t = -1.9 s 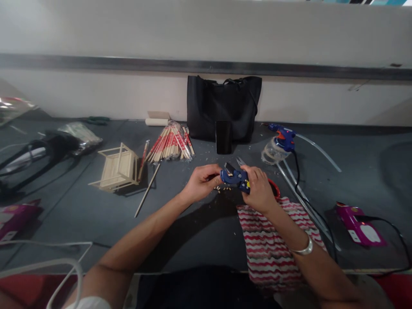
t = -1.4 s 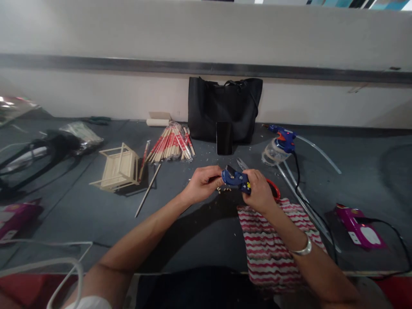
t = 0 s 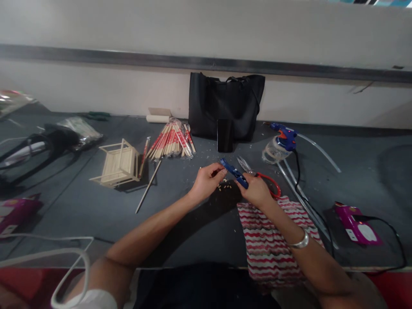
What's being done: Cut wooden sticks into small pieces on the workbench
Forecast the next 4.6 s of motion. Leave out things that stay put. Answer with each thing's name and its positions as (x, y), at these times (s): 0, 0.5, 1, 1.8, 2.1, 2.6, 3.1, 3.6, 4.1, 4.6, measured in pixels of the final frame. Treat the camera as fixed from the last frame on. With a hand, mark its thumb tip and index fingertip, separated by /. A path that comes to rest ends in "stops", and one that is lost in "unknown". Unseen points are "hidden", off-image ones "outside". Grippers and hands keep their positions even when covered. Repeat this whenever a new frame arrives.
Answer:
left hand: (226, 170)/(226, 176) (225, 170)/(224, 175) (227, 163)/(224, 166) (233, 172)/(228, 178) (234, 175)/(229, 179) (233, 173)/(228, 180) (230, 174)/(223, 178) (228, 171)/(225, 175) (231, 172)/(228, 175) (232, 173)/(227, 178)
right hand: (235, 182)/(239, 185) (234, 181)/(240, 185) (238, 176)/(241, 175) (240, 184)/(238, 170) (238, 185)/(236, 169) (239, 184)/(239, 182) (237, 183)/(239, 183) (237, 181)/(240, 183) (238, 181)/(238, 170) (238, 182)/(237, 171)

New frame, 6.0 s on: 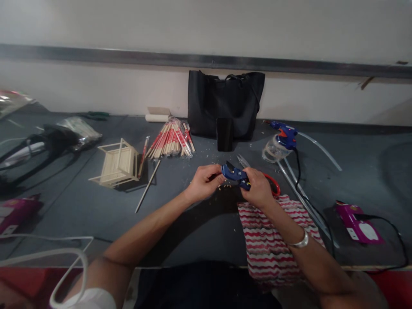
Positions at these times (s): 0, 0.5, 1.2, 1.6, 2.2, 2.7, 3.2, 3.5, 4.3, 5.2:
left hand: (230, 175)/(224, 181) (229, 171)/(219, 177) (224, 168)/(221, 172) (230, 170)/(225, 176) (230, 171)/(224, 178) (232, 172)/(225, 178) (231, 171)/(228, 176) (231, 171)/(229, 176) (227, 169)/(225, 173) (231, 172)/(229, 176)

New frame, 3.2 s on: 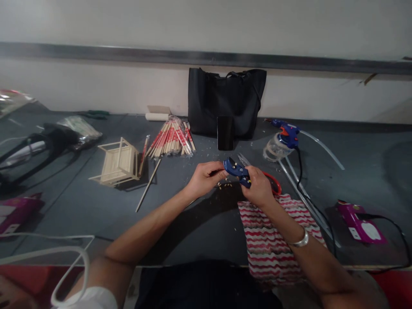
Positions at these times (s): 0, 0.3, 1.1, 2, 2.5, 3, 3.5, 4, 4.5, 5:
left hand: (231, 171)/(229, 175) (232, 170)/(229, 175) (227, 168)/(226, 172) (232, 171)/(230, 175) (233, 174)/(225, 180) (233, 174)/(222, 182) (233, 172)/(226, 180) (231, 170)/(222, 176) (228, 171)/(226, 177) (228, 171)/(229, 175)
right hand: (241, 181)/(239, 173) (242, 181)/(241, 178) (241, 176)/(243, 178) (241, 179)/(239, 170) (243, 183)/(239, 171) (243, 184)/(238, 171) (241, 181)/(240, 179) stops

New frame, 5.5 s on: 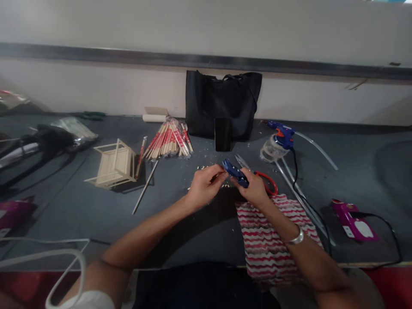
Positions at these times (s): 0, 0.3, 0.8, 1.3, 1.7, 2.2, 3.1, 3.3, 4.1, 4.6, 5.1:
left hand: (226, 172)/(227, 176) (227, 172)/(225, 178) (226, 172)/(226, 178) (226, 174)/(227, 179) (225, 171)/(223, 176) (230, 173)/(228, 177) (227, 177)/(225, 181) (227, 176)/(223, 181) (226, 177)/(220, 183) (228, 175)/(218, 184) (229, 173)/(225, 180)
right hand: (232, 178)/(237, 180) (235, 180)/(238, 182) (237, 182)/(238, 183) (239, 183)/(240, 183) (240, 182)/(240, 182) (241, 181)/(237, 171) (244, 184)/(238, 171) (243, 184)/(237, 171) (243, 184)/(237, 172) (242, 183)/(240, 179) (243, 181)/(241, 179)

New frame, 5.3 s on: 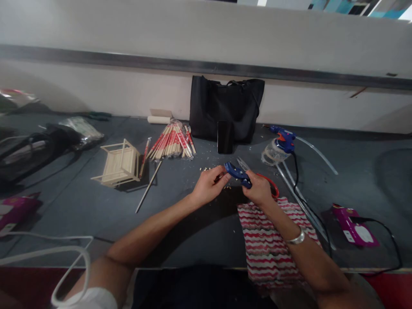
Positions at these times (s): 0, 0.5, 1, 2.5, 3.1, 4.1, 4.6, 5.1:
right hand: (243, 183)/(242, 182) (242, 183)/(241, 183) (242, 182)/(242, 183) (244, 185)/(240, 176) (244, 183)/(242, 180) (242, 181)/(242, 182) (242, 182)/(239, 173) (243, 184)/(239, 172)

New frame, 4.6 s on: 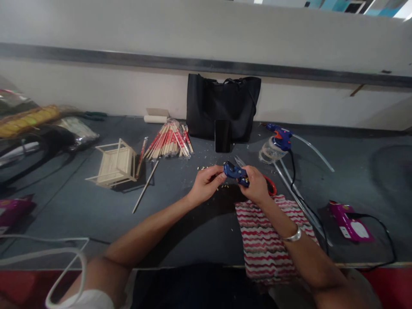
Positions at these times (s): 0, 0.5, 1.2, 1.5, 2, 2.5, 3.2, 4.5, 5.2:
blue hand cutter: (236, 173) (235, 174) (235, 174) (235, 174) (236, 172) (236, 172) (236, 170) (220, 174) (218, 171)
left hand: (229, 174)/(227, 177) (229, 175)/(226, 179) (229, 177)/(226, 181) (229, 175)/(226, 178) (228, 172)/(223, 177) (227, 172)/(224, 177) (226, 171)/(225, 174) (223, 164)/(220, 164) (224, 166)/(218, 164)
right hand: (239, 181)/(237, 172) (241, 183)/(236, 171) (243, 183)/(238, 176) (242, 183)/(240, 180) (241, 180)/(240, 180) (241, 180)/(240, 180) (241, 178)/(241, 178) (236, 187)/(226, 171) (240, 180)/(235, 164)

